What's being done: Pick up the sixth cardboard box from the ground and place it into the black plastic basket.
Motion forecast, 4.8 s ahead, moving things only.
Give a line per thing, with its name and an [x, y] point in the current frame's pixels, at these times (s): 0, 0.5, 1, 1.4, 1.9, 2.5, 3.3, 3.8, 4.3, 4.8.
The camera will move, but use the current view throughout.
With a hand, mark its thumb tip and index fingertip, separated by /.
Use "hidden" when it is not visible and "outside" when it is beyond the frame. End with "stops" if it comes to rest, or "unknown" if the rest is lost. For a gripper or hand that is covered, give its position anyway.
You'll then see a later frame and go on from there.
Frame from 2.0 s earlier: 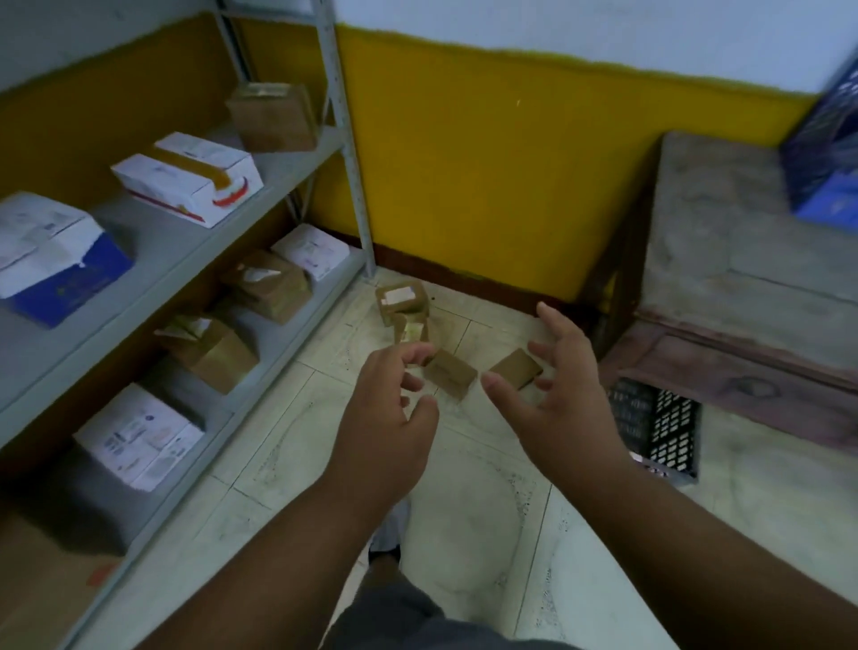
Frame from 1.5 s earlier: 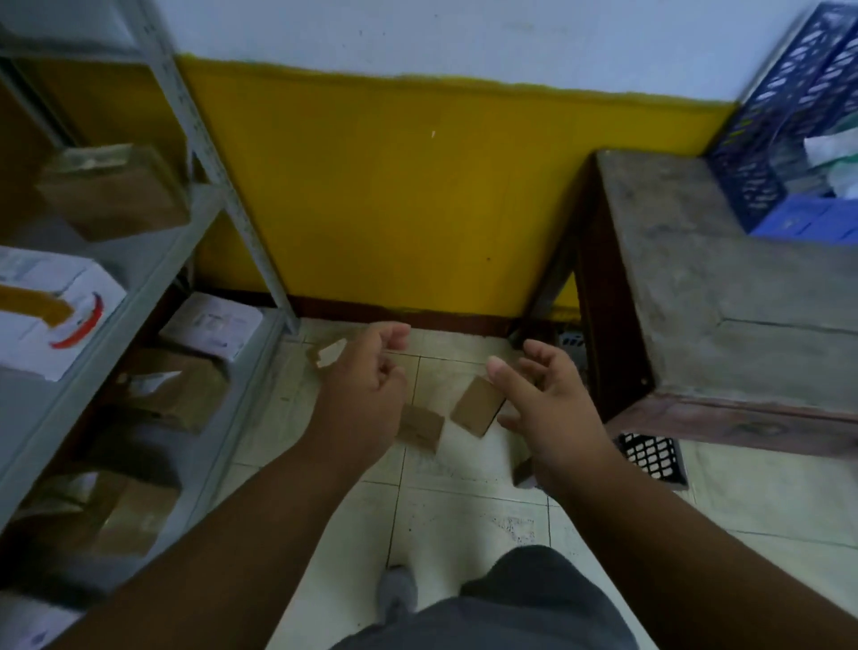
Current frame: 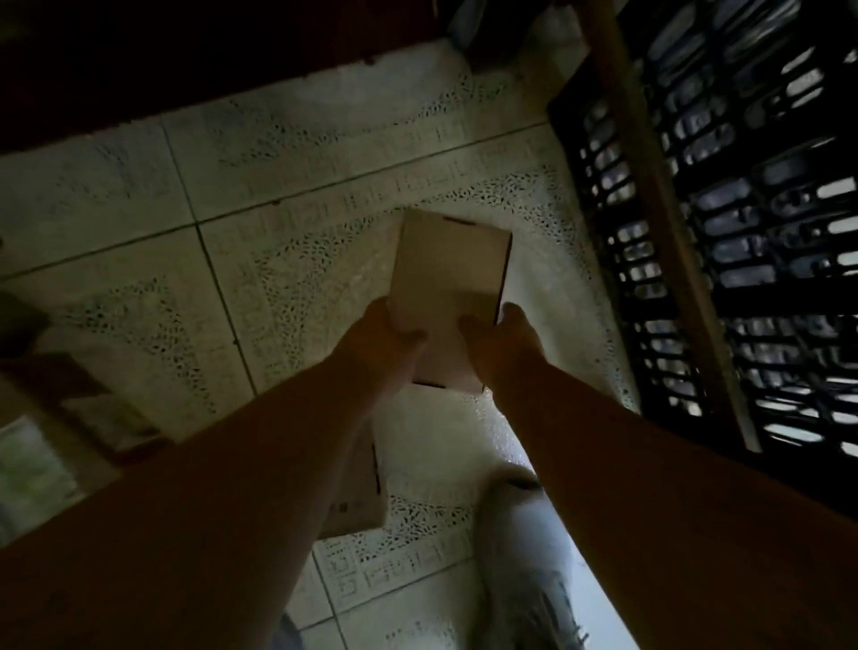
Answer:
flat cardboard box with white label and red stickers: [449, 298] hidden hidden hidden hidden hidden hidden hidden hidden outside

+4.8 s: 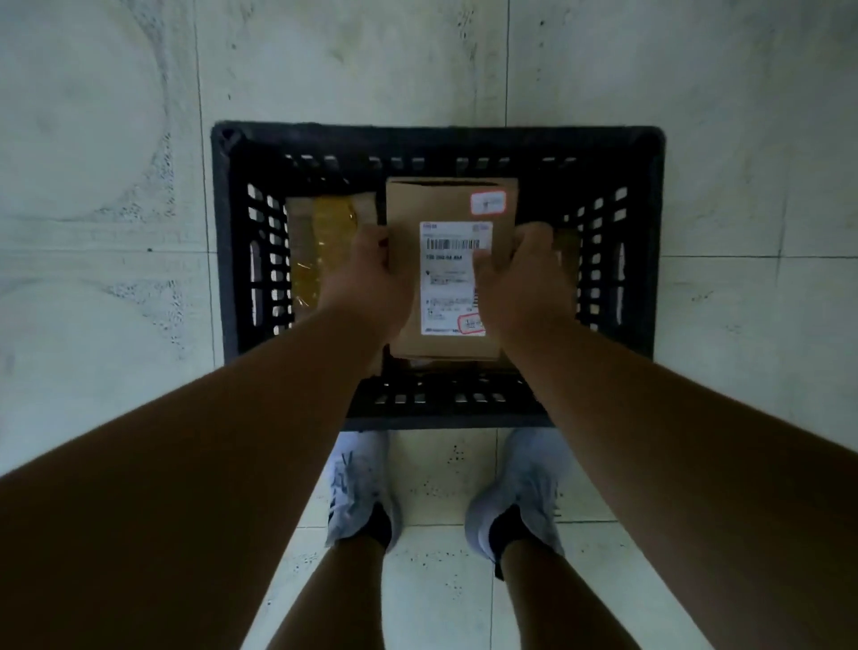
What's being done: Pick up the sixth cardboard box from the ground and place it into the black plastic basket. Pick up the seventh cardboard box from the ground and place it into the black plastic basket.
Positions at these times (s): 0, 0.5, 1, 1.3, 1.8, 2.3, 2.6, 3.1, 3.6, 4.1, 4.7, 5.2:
flat cardboard box with white label and red stickers: [450, 268] [426, 288] [448, 316] stops
left hand: [404, 245]/[393, 228] [433, 342]/[431, 309] [482, 222]/[525, 180] unknown
right hand: [483, 244]/[506, 239] [447, 335]/[460, 307] [599, 218]/[595, 168] unknown

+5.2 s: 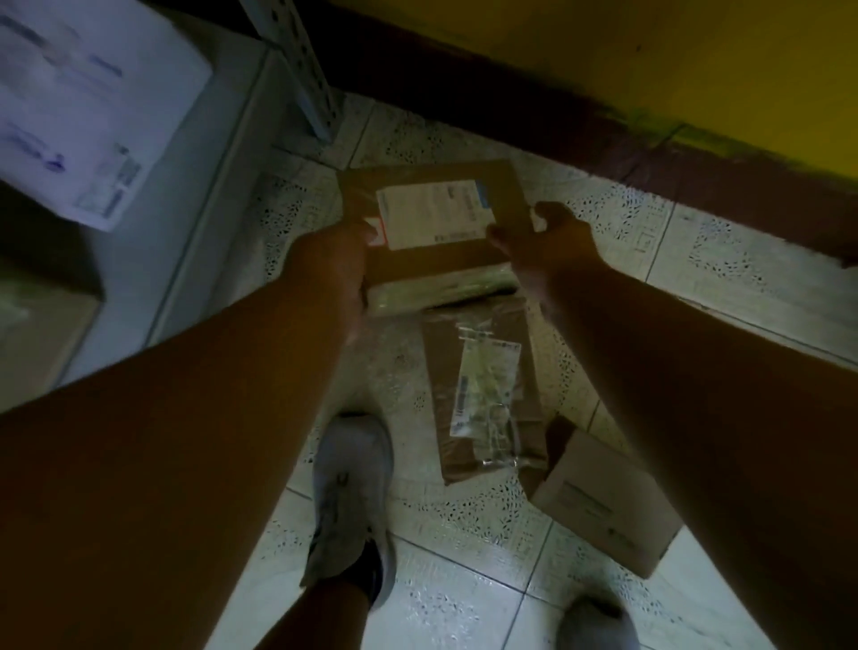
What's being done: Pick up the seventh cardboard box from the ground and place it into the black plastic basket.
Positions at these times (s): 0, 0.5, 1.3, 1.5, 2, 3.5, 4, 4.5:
worn cardboard box with blue-and-white label: [433, 230] outside hidden hidden hidden outside outside outside

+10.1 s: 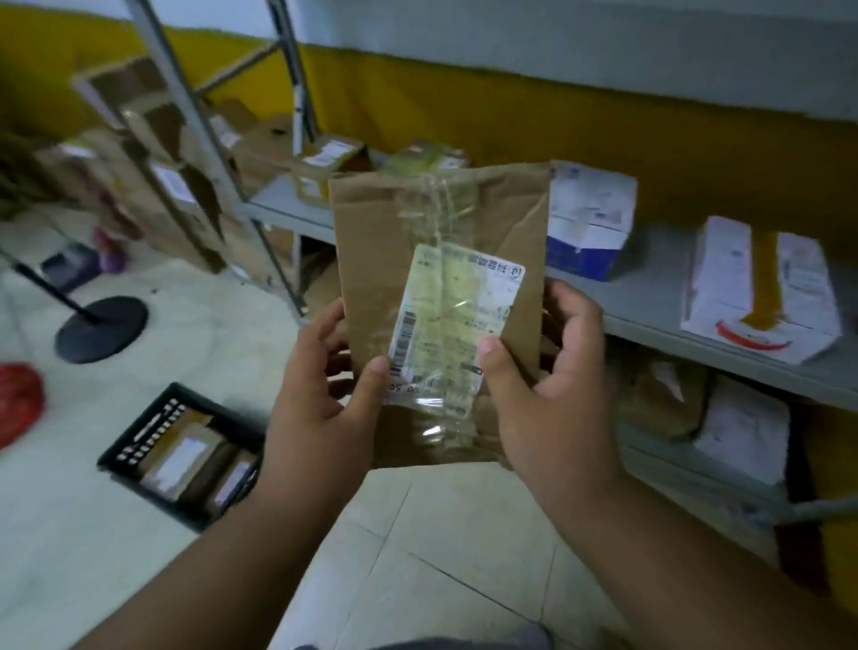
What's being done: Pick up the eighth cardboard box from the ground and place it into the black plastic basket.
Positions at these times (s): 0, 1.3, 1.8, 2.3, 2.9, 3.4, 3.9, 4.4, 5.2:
clear-taped cardboard box with slanted label: [442, 316] outside [22, 296] [165, 383] [213, 459] [217, 461] [218, 466] stops
left hand: [380, 362]/[353, 302] outside outside [134, 381]/[154, 362] [192, 454]/[206, 438] [195, 458]/[212, 440] [198, 458]/[214, 446] [191, 477]/[218, 450] [197, 488]/[219, 462]
right hand: [480, 337]/[530, 279] [2, 259]/[10, 259] [38, 303]/[39, 306] [168, 389]/[184, 379] [208, 463]/[235, 447] [209, 466]/[239, 450] [208, 471]/[237, 454] [206, 488]/[236, 461] [201, 493]/[230, 463]

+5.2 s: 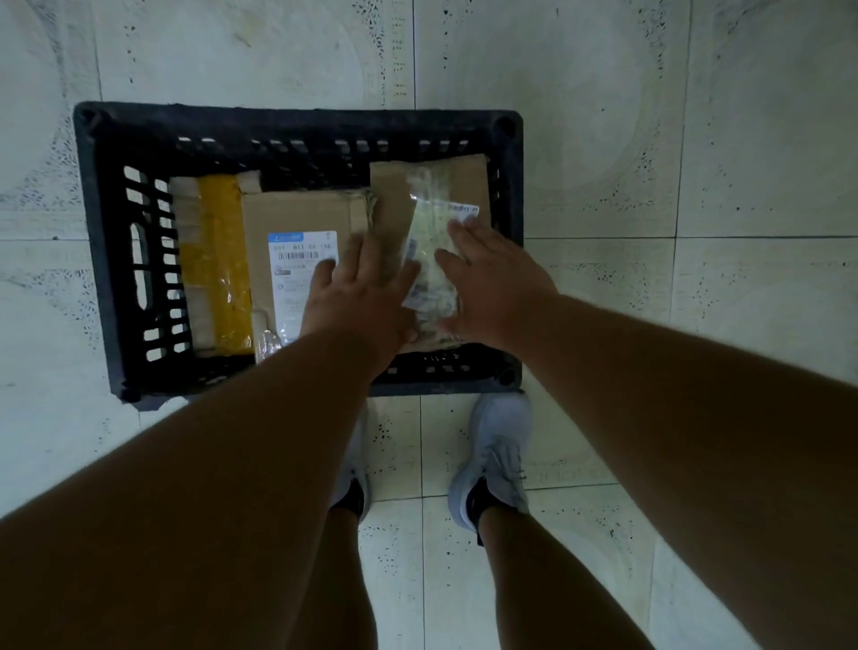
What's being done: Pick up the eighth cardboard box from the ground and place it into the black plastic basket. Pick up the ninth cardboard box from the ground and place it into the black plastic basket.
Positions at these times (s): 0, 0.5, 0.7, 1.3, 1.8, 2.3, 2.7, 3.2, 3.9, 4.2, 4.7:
clear-taped cardboard box with slanted label: [429, 252] [437, 259] [435, 268] hidden hidden hidden hidden hidden hidden hidden hidden
left hand: [418, 320]/[416, 249] [410, 321]/[410, 270] [396, 283]/[409, 251] unknown
right hand: [436, 325]/[439, 240] [461, 311]/[443, 271] [455, 260]/[433, 221] unknown

